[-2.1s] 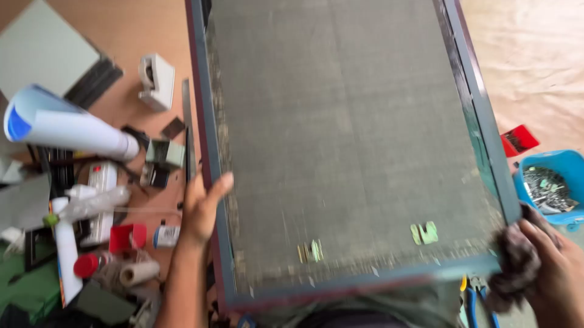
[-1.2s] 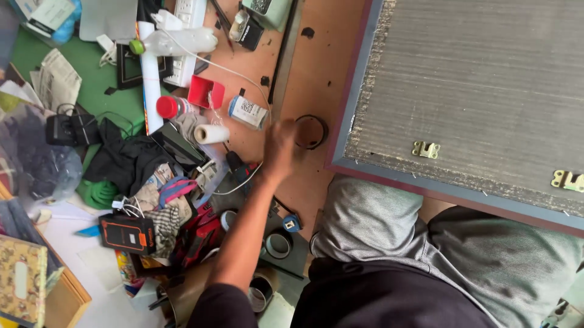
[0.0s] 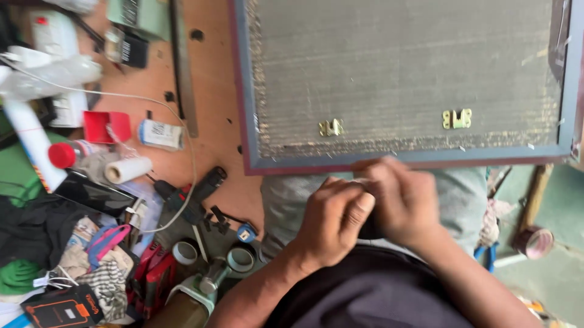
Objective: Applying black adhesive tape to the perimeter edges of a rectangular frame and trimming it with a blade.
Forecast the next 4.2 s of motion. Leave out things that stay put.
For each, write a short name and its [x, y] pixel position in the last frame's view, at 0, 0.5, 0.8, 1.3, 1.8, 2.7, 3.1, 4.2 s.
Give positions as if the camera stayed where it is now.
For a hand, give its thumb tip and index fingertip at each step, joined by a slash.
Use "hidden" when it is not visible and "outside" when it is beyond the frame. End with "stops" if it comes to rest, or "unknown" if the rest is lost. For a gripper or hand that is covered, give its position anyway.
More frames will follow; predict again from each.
black tape roll: [363, 208] [367, 217] [360, 225] [372, 205] [377, 214] [379, 199] [379, 198] [350, 169]
left hand: [366, 196]/[358, 210] [376, 213]/[359, 223] [347, 211]/[325, 226] [348, 198]/[349, 209] [348, 221]/[360, 218] [373, 234]/[370, 190] [374, 234]/[365, 195] [366, 215]/[348, 200]
right hand: [377, 166]/[358, 175] [381, 184]/[360, 187] [384, 183]/[360, 185] [383, 218]/[368, 166] [409, 180]/[368, 176] [395, 183]/[388, 181] [389, 188]/[390, 181] [400, 184]/[408, 157]

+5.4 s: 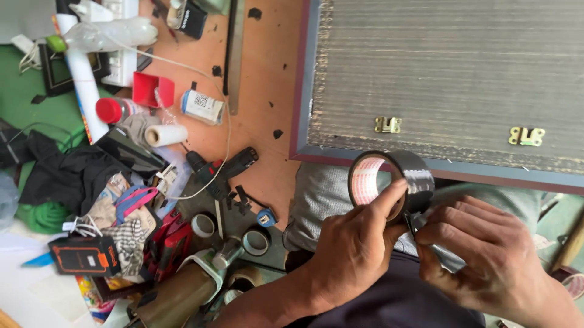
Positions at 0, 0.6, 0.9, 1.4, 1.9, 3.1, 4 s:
black tape roll: [391, 186] [319, 208] [292, 204] [311, 206] [303, 192] [303, 180] [268, 187]
left hand: [403, 225]/[400, 185] [312, 215]/[303, 211] [267, 191]/[258, 188] [279, 186]/[275, 183] [268, 173]/[269, 171] [268, 162]/[268, 161] [237, 168]/[243, 168]
right hand: [424, 248]/[425, 240] [400, 224]/[405, 209] [382, 175]/[387, 166] [319, 117]/[314, 101] [316, 112]/[316, 99] [306, 108]/[312, 102] outside

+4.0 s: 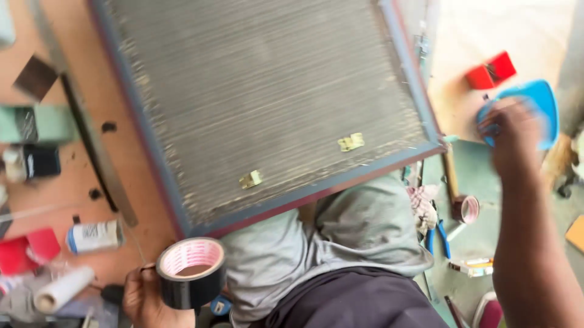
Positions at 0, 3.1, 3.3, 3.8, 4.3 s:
black tape roll: [192, 272] hidden hidden hidden [475, 134]
long strip of black tape: hidden [280, 184] [284, 184] [295, 181] [308, 169]
left hand: [148, 270]/[155, 268] [154, 219]/[142, 214] [156, 218]/[144, 212] [153, 214]/[148, 213] [141, 203]/[137, 212]

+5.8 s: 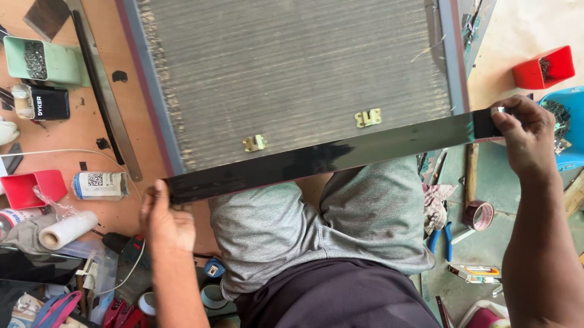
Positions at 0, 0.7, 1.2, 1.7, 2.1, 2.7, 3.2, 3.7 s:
long strip of black tape: [328, 157] [313, 159] [314, 158] [286, 171] [277, 175] [306, 171] [315, 162] [318, 150]
left hand: [157, 184]/[160, 187] [161, 184]/[168, 185] [166, 184]/[170, 183] [171, 186]/[177, 187] [172, 186]/[178, 190] [164, 192]/[165, 195] [169, 185]/[174, 188] [161, 180]/[166, 178]
right hand: [495, 118]/[492, 117] [394, 167]/[450, 112] [266, 227]/[281, 158] [173, 262]/[162, 193] [190, 275]/[175, 216] [238, 239]/[233, 178] [404, 176]/[446, 117] [454, 150]/[513, 112]

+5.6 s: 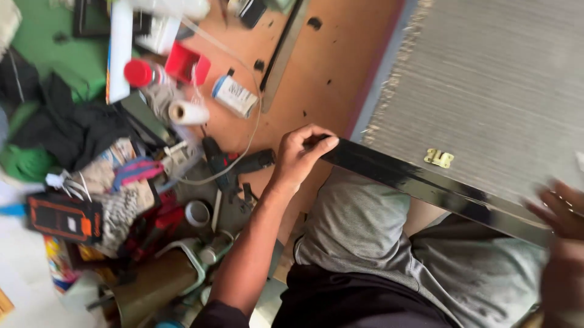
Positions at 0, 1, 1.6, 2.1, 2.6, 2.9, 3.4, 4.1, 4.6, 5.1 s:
white utility knife: hidden [308, 168] [416, 183] [432, 206] [581, 239] outside outside outside outside outside
long strip of black tape: [447, 196] [479, 208] [416, 170] stops
small black tape scrap: hidden [327, 152] [249, 163] [271, 186] [454, 232] [552, 262] outside outside outside outside
left hand: [333, 140]/[332, 140] [326, 144]/[326, 142] [252, 168]/[252, 161] [266, 187]/[256, 165] [446, 218]/[450, 171] [547, 252]/[572, 208] outside [482, 226]/[518, 195] [475, 213]/[493, 193] [481, 207]/[501, 189]

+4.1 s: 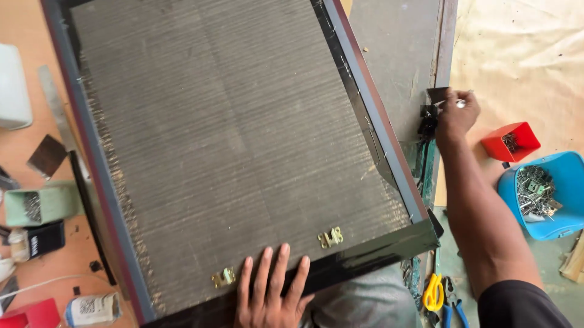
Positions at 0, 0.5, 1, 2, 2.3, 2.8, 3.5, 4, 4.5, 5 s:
black tape roll: [435, 224] [435, 224] [435, 224] [435, 224] [435, 224] [432, 217] [472, 214] [487, 142] [218, 258] outside
white utility knife: [458, 103] [457, 97] [455, 98] [466, 72] [510, 111] [498, 276] [445, 244] [436, 253] hidden hidden
small black tape scrap: [438, 95] [424, 93] [417, 89] [422, 78] hidden hidden hidden hidden hidden hidden
left hand: [314, 292]/[305, 258] [298, 291]/[298, 262] [296, 283]/[298, 256] [294, 290]/[294, 256] [321, 263]/[307, 229] [438, 216]/[419, 202] [455, 219]/[462, 214] [452, 179]/[461, 150] [205, 316]/[213, 288] outside
right hand: [452, 88]/[453, 97] [429, 91]/[439, 101] [426, 88]/[439, 105] [436, 67]/[444, 88] [496, 129]/[511, 105] [505, 294]/[513, 282] [443, 264]/[450, 246] [441, 269]/[463, 240] [437, 235]/[444, 238] outside/[345, 310]

